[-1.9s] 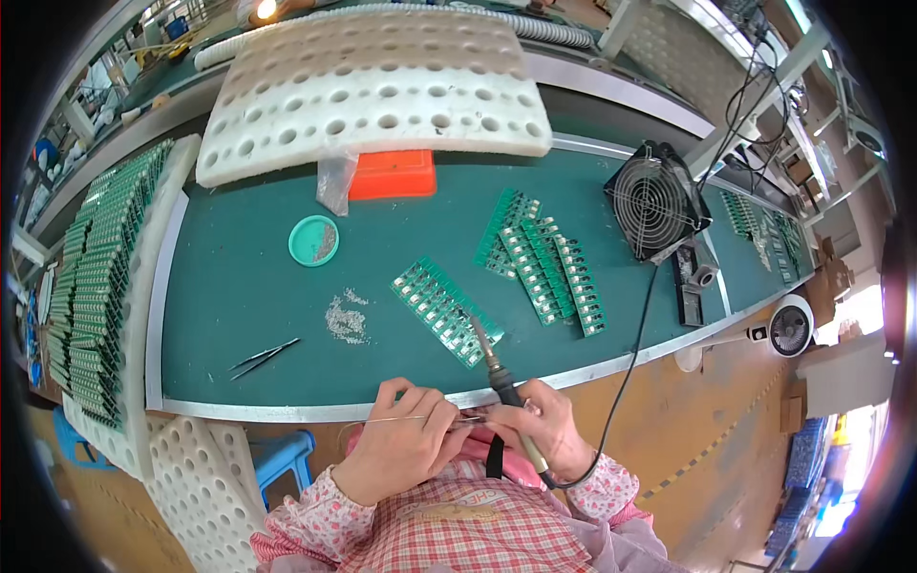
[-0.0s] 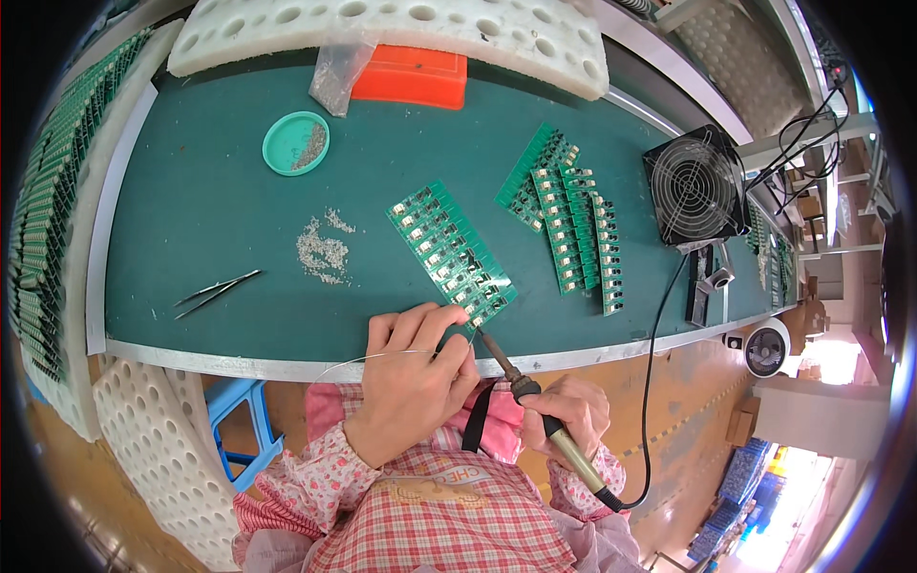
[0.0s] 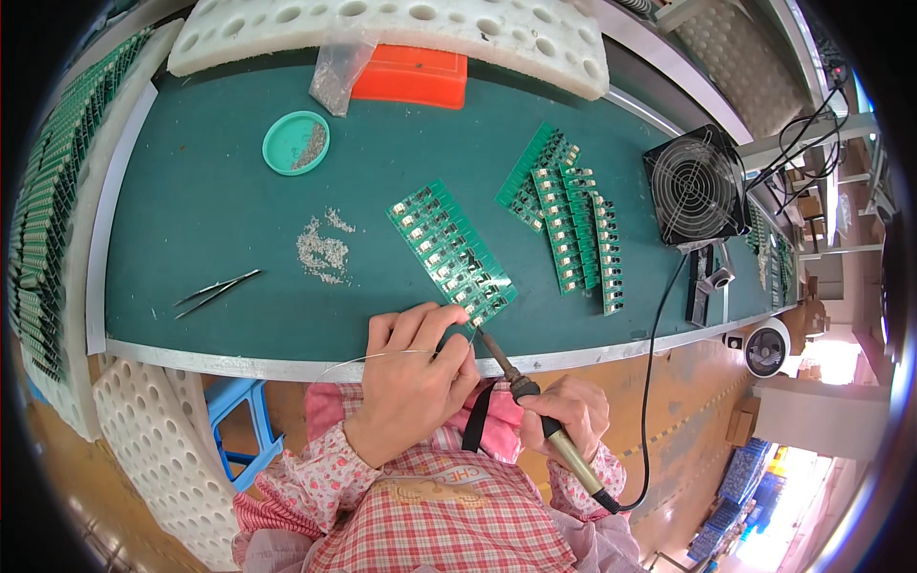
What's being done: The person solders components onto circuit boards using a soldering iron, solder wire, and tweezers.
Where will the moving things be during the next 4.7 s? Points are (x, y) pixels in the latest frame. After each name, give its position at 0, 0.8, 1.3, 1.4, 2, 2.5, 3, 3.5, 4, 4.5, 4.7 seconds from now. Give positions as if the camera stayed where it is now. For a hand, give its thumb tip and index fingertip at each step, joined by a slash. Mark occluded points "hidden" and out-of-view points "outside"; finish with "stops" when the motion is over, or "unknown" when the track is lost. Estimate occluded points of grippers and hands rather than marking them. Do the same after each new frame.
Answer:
soldering iron: (545, 414) (569, 409) (557, 396) (553, 394) (524, 407) (563, 403) (555, 384) (535, 385) (530, 400) (527, 359) (626, 356)
thin solder wire: (397, 352) (393, 354) (388, 337) (388, 337) (390, 340) (390, 340) (385, 327) (389, 330) (382, 330) (406, 363) (400, 346)
left hand: (460, 355)/(452, 358) (457, 356)/(446, 361) (455, 343)/(442, 347) (455, 342)/(444, 346) (454, 342)/(446, 344) (451, 344)/(441, 348) (450, 330)/(440, 329) (449, 330)/(442, 327) (439, 338)/(433, 333) (460, 379)/(442, 375) (449, 358)/(433, 359)
right hand: (518, 402)/(528, 395) (550, 400)/(562, 395) (531, 382)/(544, 372) (524, 376)/(539, 373) (506, 386)/(510, 386) (530, 391)/(544, 383) (521, 361)/(534, 359) (507, 364)/(518, 362) (503, 381)/(513, 379) (495, 383)/(499, 366) (594, 335)/(607, 324)

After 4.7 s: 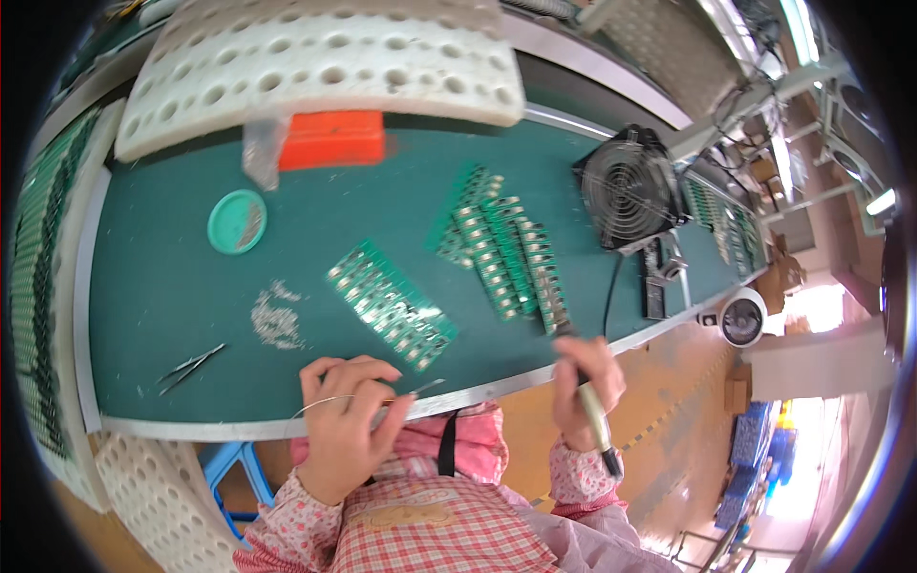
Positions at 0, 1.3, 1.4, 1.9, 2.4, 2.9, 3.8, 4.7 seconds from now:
soldering iron: (577, 372) (637, 345) (668, 331) (650, 275) (651, 269) (644, 371) (492, 417) (504, 431)
thin solder wire: (358, 397) (328, 399) (325, 402) (327, 392) (326, 392) (343, 396) (352, 400) (355, 398)
left hand: (406, 401)/(390, 405) (374, 387)/(363, 400) (373, 388)/(362, 401) (373, 381)/(364, 391) (371, 381)/(362, 393) (390, 382)/(378, 399) (405, 382)/(395, 386) (402, 385)/(392, 390)
right hand: (543, 357)/(551, 346) (626, 335)/(631, 326) (649, 304)/(677, 299) (617, 263)/(674, 252) (613, 259)/(671, 249) (636, 368)/(643, 354) (463, 406)/(467, 398) (471, 416)/(476, 411)

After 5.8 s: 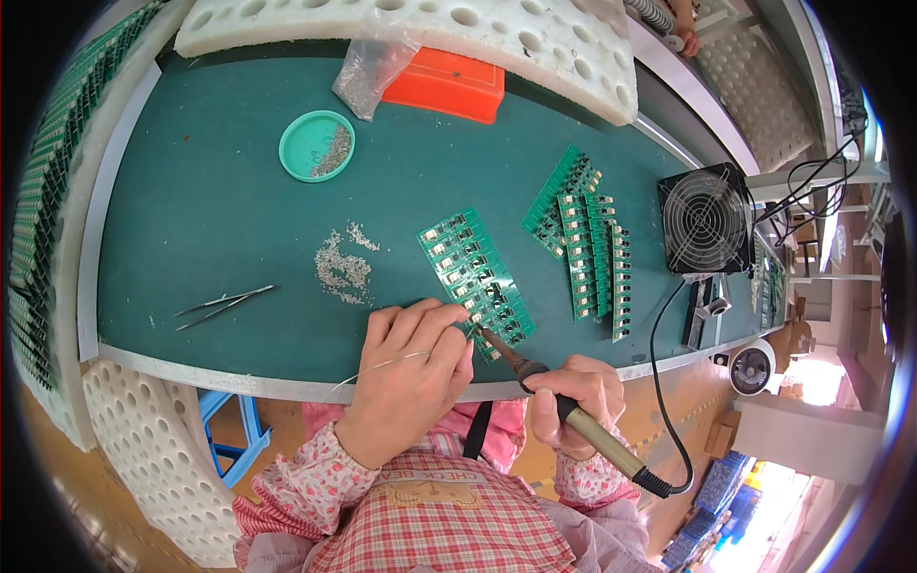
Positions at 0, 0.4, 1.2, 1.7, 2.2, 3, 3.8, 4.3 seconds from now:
soldering iron: (559, 403) (531, 418) (579, 400) (550, 394) (518, 412) (561, 386) (514, 399) (553, 400)
thin solder wire: (403, 357) (403, 356) (395, 341) (399, 341) (398, 342) (392, 332) stops
left hand: (460, 349)/(451, 350) (460, 352)/(458, 337) (456, 344)/(449, 331) (455, 339)/(451, 327) (453, 340)/(449, 325) (448, 326)/(441, 317) stops
right hand: (530, 388)/(537, 380) (507, 393)/(513, 390) (546, 381)/(559, 373) (517, 371)/(527, 365) (498, 388)/(499, 381) (525, 362)/(538, 355) (494, 374)/(495, 370) (522, 379)/(533, 372)

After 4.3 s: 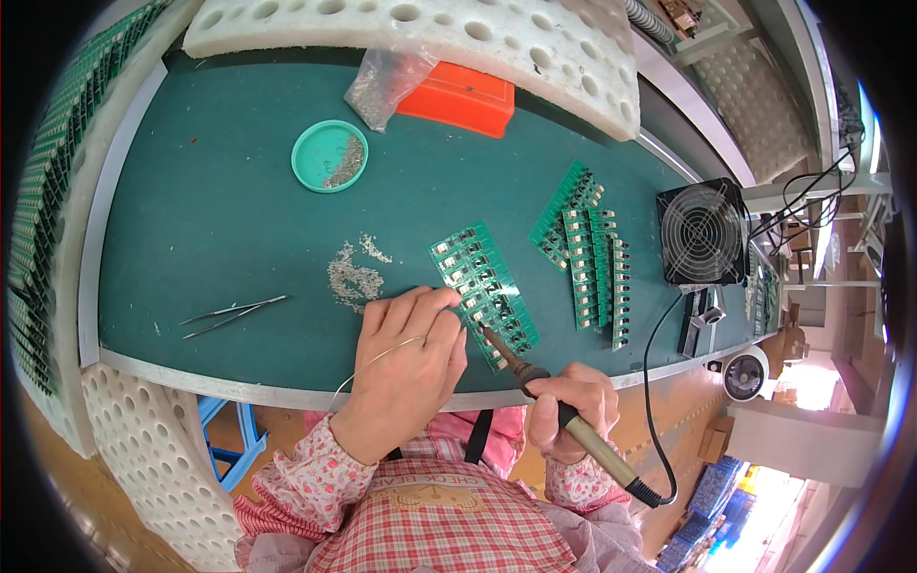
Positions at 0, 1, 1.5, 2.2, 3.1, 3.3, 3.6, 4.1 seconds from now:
soldering iron: (559, 407) (558, 381) (538, 381) (563, 385) (518, 369) (543, 361) (573, 390) (543, 395)
thin solder wire: (401, 341) (392, 328) (397, 332) (393, 329) (425, 396) (394, 382) (379, 352) (382, 350)
green circuit board panel: (484, 294) (484, 295) (484, 294) (484, 293) (491, 316) stops
left hand: (453, 337)/(450, 329) (446, 323)/(439, 317) (448, 326)/(447, 309) (445, 326)/(441, 315) (474, 402)/(461, 395) (456, 386)/(438, 387) (443, 347)/(429, 358) (450, 347)/(434, 358)
right hand: (529, 388)/(540, 381) (520, 359)/(533, 352) (508, 358)/(516, 352) (529, 364)/(544, 359) (495, 394)/(493, 378) (515, 373)/(520, 358) (538, 368)/(550, 356) (513, 377)/(521, 374)

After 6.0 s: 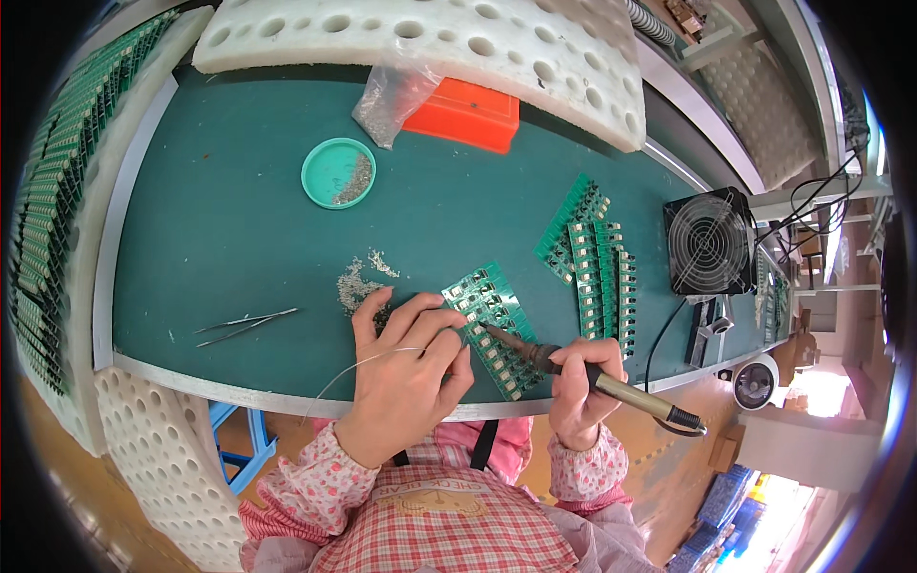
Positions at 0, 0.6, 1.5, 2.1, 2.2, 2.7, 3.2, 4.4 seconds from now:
soldering iron: (585, 372) (581, 368) (608, 382) (733, 381) (727, 361) (702, 400) (578, 402) (541, 401)
thin solder wire: (387, 352) (385, 351) (382, 350) (365, 333) (363, 332) (367, 340) (379, 348) (387, 349)
right hand: (560, 354)/(562, 357) (560, 346)/(557, 351) (606, 370)/(594, 369) (737, 365)/(736, 359) (730, 347)/(731, 341) (713, 387)/(700, 382) (551, 382)/(553, 379) (514, 377)/(520, 374)

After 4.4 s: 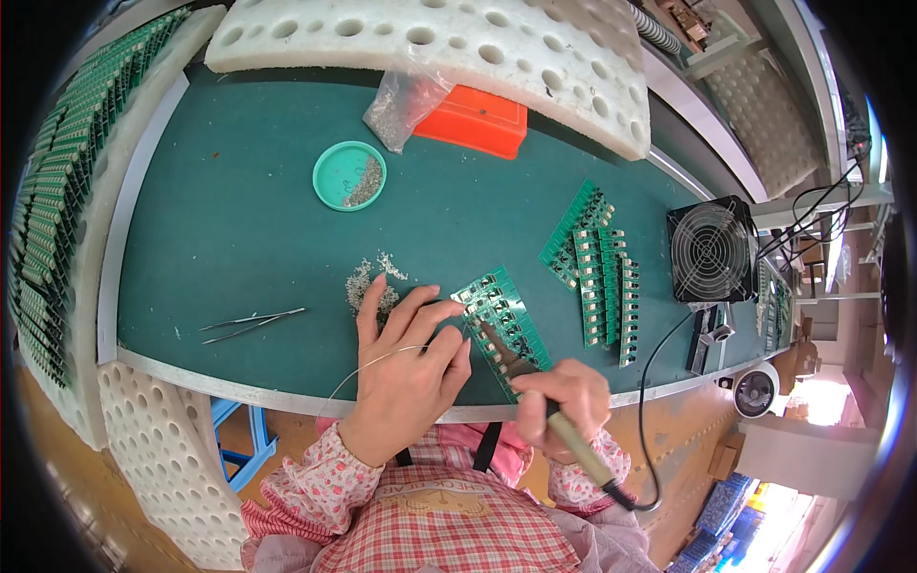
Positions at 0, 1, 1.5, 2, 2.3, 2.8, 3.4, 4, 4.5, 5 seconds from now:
soldering iron: (543, 404) (577, 369) (578, 366) (572, 385) (549, 397) (515, 410) (588, 347) (582, 343) (581, 344) (597, 354)
right hand: (517, 380)/(523, 378) (553, 346)/(549, 349) (563, 344)/(553, 347) (554, 362)/(553, 361) (519, 377)/(525, 371) (497, 392)/(500, 388) (595, 325)/(574, 335) (582, 320)/(563, 329) (584, 323)/(566, 332) (604, 334)/(583, 341)

